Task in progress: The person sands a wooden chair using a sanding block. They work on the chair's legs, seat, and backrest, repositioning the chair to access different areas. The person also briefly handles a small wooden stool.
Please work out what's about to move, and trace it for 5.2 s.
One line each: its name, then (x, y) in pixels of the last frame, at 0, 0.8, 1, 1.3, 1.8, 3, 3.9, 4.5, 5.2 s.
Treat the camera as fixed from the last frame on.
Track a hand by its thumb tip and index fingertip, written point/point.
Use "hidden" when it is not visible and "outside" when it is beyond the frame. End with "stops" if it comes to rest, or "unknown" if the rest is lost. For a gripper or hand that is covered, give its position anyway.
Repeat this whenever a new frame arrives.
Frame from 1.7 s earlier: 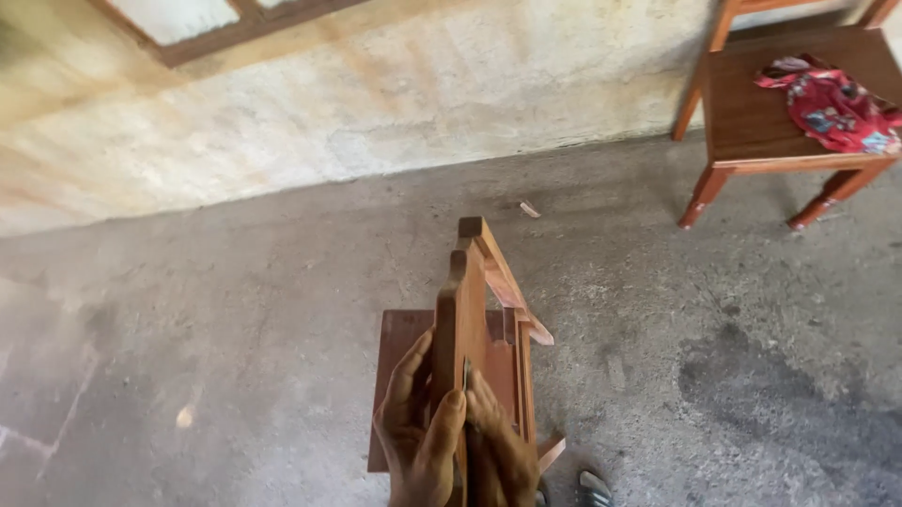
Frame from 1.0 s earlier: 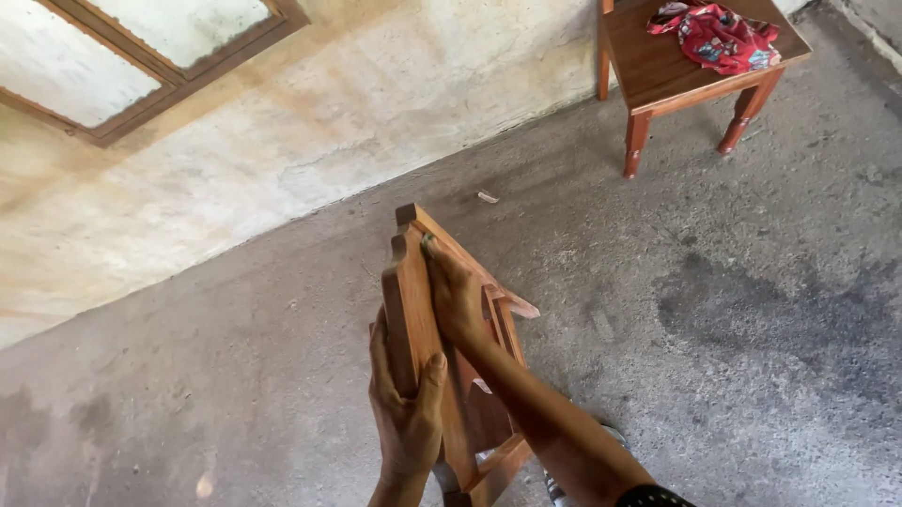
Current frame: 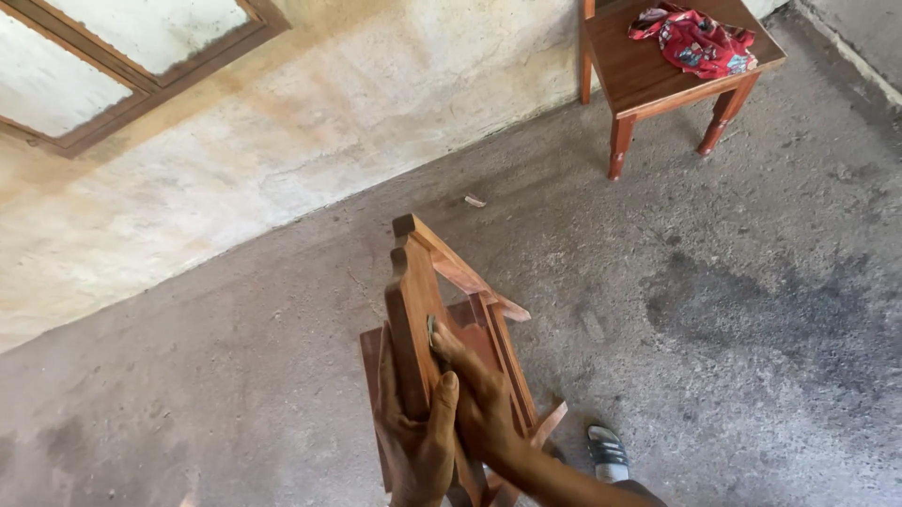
dark green sandpaper: (431, 332) (448, 311) (462, 361) (447, 302) (457, 335) hidden (448, 351) (494, 327) outside
left hand: (448, 368)/(397, 321) (440, 347)/(390, 305) (442, 346)/(390, 304) (444, 347)/(394, 304) (445, 352)/(397, 308) (434, 355)/(407, 321) (467, 422)/(445, 377) outside outside
right hand: (441, 349)/(433, 316) (455, 332)/(448, 307) (469, 363)/(461, 336) (459, 330)/(451, 307) (462, 344)/(454, 324) (455, 317)/(439, 291) (473, 341)/(453, 351) (527, 355)/(527, 364) outside

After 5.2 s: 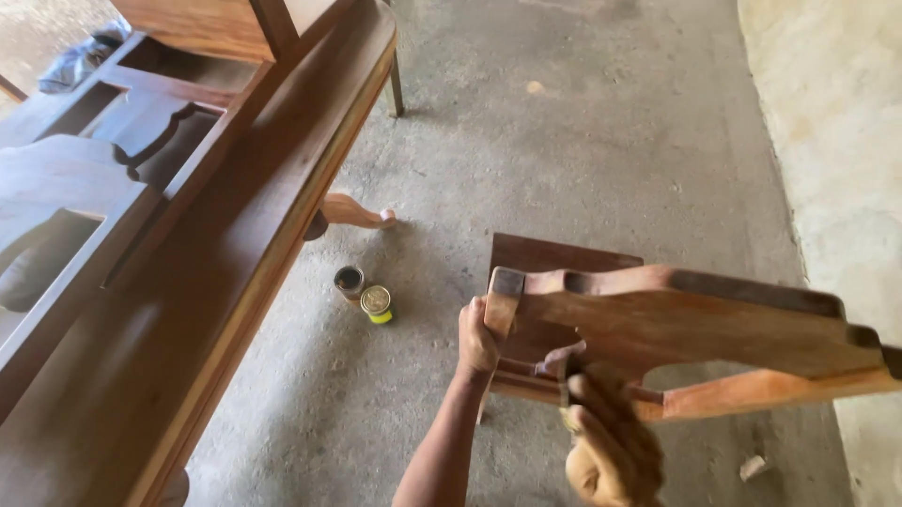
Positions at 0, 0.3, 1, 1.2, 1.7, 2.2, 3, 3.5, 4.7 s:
dark green sandpaper: (571, 386) (555, 335) (515, 320) (519, 318) (504, 334) (509, 312) (555, 332) (532, 306) (651, 344)
left hand: (475, 300)/(509, 318) (479, 304)/(509, 318) (466, 304)/(507, 312) (465, 306)/(504, 312) (461, 306)/(499, 316) (456, 307)/(498, 316) (459, 314)/(493, 323) (461, 315)/(492, 329) (449, 321)/(484, 336)
right hand: (546, 385)/(538, 369) (532, 337)/(525, 326) (501, 323)/(508, 308) (503, 334)/(511, 316) (498, 344)/(504, 329) (491, 332)/(495, 318) (529, 344)/(516, 327) (514, 323)/(502, 306) (572, 373)/(599, 333)

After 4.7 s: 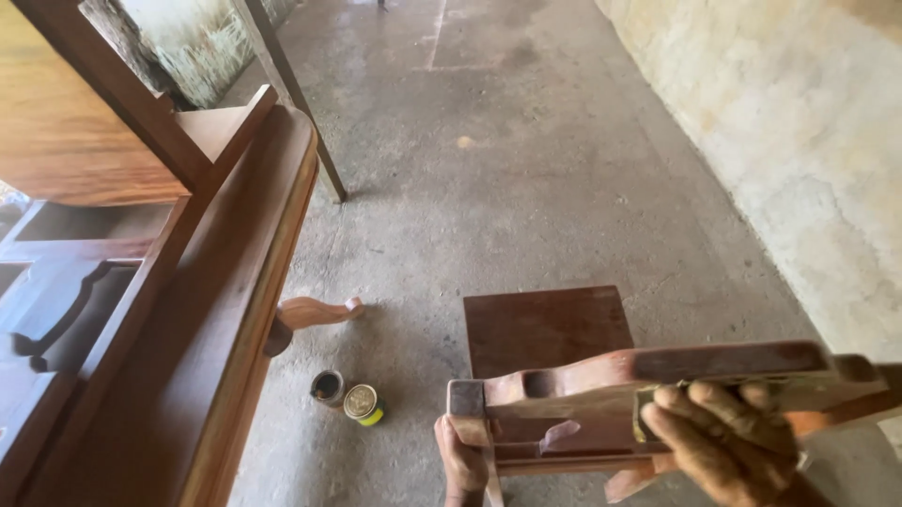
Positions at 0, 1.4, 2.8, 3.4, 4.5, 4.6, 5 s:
dark green sandpaper: (698, 400) (615, 416) (515, 433) (456, 455) (461, 408) (450, 406) (441, 411)
left hand: (447, 413)/(491, 416) (469, 407)/(494, 404) (451, 421)/(455, 398) (451, 426)/(427, 415) (436, 451)/(450, 440) stops
right hand: (615, 455)/(635, 405) (583, 440)/(559, 426) (516, 459)/(510, 442) (458, 462)/(453, 449) (443, 407)/(433, 406) (435, 398)/(427, 400) (433, 404)/(427, 407)

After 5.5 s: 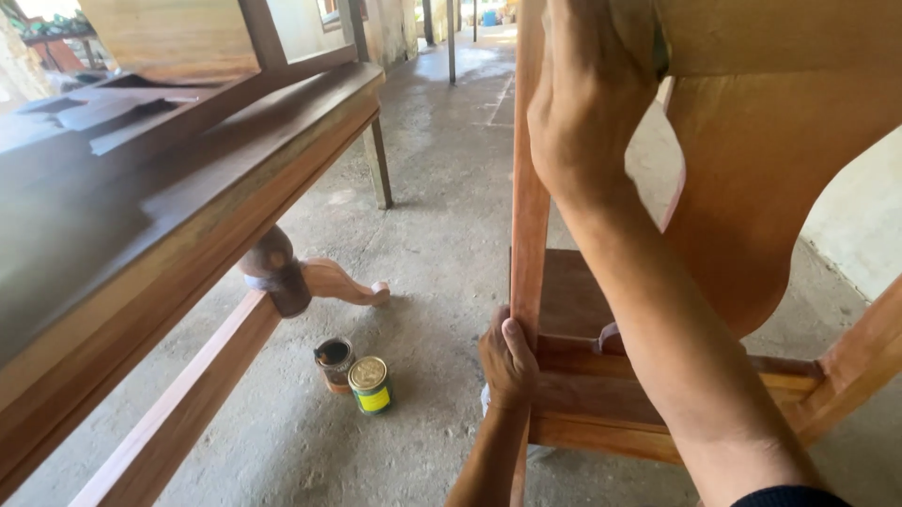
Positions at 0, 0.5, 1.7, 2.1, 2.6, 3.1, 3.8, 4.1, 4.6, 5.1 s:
dark green sandpaper: (654, 51) (524, 38) hidden (713, 296) (713, 307) (700, 322) (673, 331) (691, 328) (705, 332) (694, 325)
left hand: (506, 316)/(522, 329) (503, 328)/(525, 356) (507, 331)/(532, 347) (492, 332)/(521, 351) (549, 226)/(524, 233) (547, 225)/(527, 232) (543, 218)/(521, 224) stops
right hand: (565, 29)/outside (559, 55)/(534, 36) unknown

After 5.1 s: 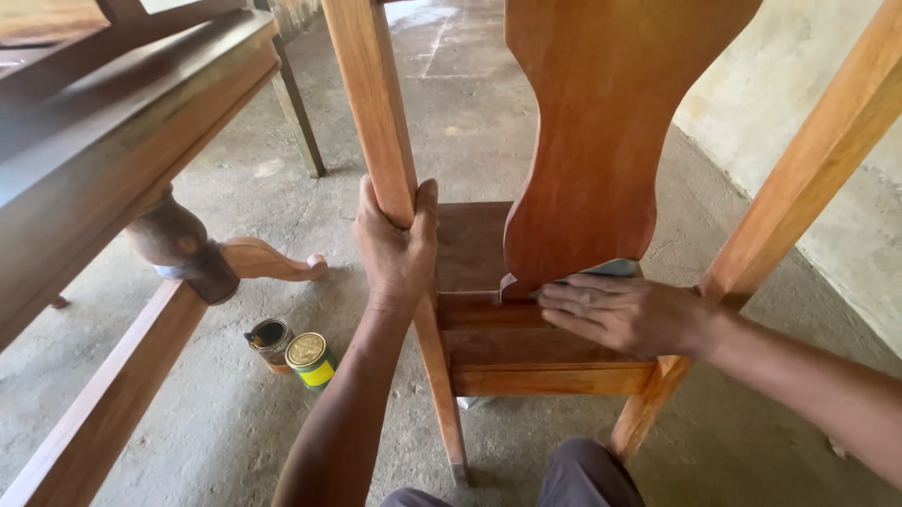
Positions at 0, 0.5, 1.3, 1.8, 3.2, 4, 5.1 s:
dark green sandpaper: (600, 275) (599, 280) (598, 267) (563, 254) (557, 200) (599, 104) outside
right hand: (581, 308)/(544, 310) (575, 312)/(540, 310) (569, 292)/(539, 280) (533, 251)/(512, 239) (520, 221)/(502, 209) (562, 117)/(534, 109) (573, 33)/(534, 37)

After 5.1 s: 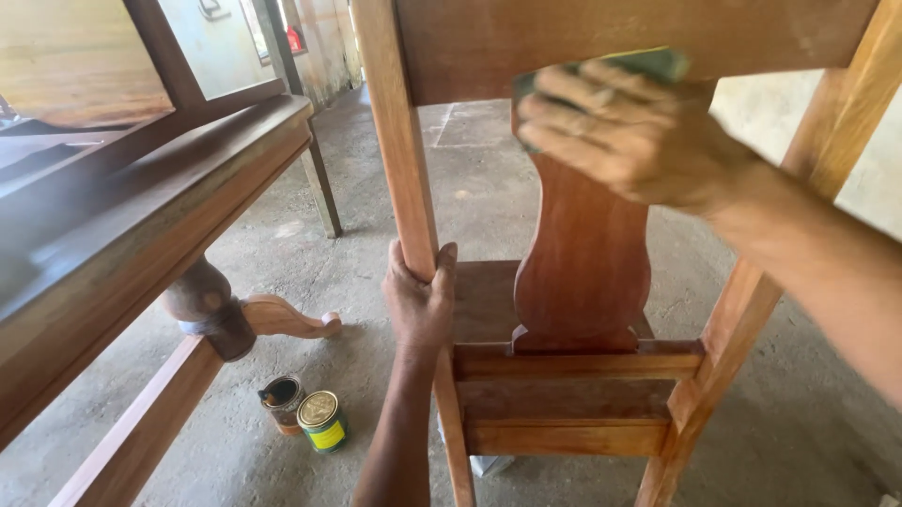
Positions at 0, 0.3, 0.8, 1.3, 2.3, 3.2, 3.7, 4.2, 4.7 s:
dark green sandpaper: (603, 85) (666, 97) (628, 105) (569, 119) (678, 105) (629, 137) (784, 107) (727, 62) (700, 64)
right hand: (575, 116)/(542, 120) (647, 119)/(602, 135) (587, 148)/(559, 147) (544, 144)/(517, 139) (657, 153)/(657, 121) (599, 165)/(589, 145) (719, 139)/(704, 125) (668, 83)/(650, 81) (636, 96)/(624, 87)

